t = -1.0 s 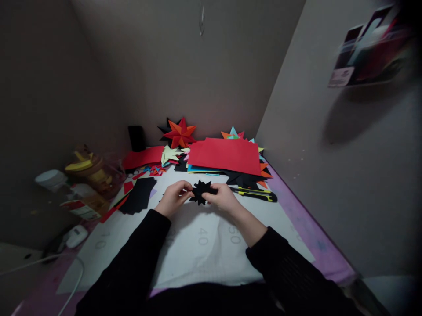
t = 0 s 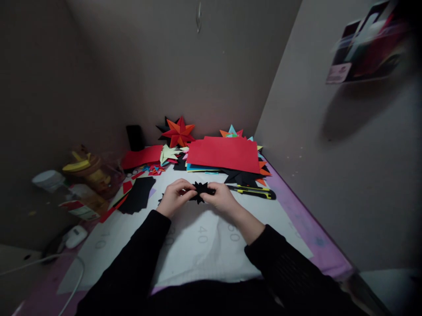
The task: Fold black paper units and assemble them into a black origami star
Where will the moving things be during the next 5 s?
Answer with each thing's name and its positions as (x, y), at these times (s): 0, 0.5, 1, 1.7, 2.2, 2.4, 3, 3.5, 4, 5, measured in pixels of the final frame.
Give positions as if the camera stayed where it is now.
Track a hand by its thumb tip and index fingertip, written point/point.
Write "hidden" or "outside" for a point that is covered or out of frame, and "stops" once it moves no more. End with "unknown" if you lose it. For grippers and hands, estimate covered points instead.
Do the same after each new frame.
black many-pointed origami star: (201, 191) (201, 190) (198, 193) (200, 190) (199, 193) (205, 187) stops
small black folded paper piece: (161, 199) (161, 199) (161, 199) (161, 199) (161, 199) (161, 199) (177, 188) (193, 196) (198, 194) (195, 190)
left hand: (195, 192)/(195, 191) (196, 189)/(193, 187) (196, 190)/(194, 184) (197, 190)/(191, 182) (187, 188)/(185, 175) (169, 185)/(165, 183) (182, 186)/(179, 189) (198, 190)/(193, 194) (198, 191)/(194, 195) (196, 188)/(191, 193)
right hand: (203, 194)/(202, 196) (202, 194)/(202, 195) (201, 192)/(207, 197) (200, 190)/(201, 192) (200, 192)/(202, 195) (206, 186)/(207, 188) stops

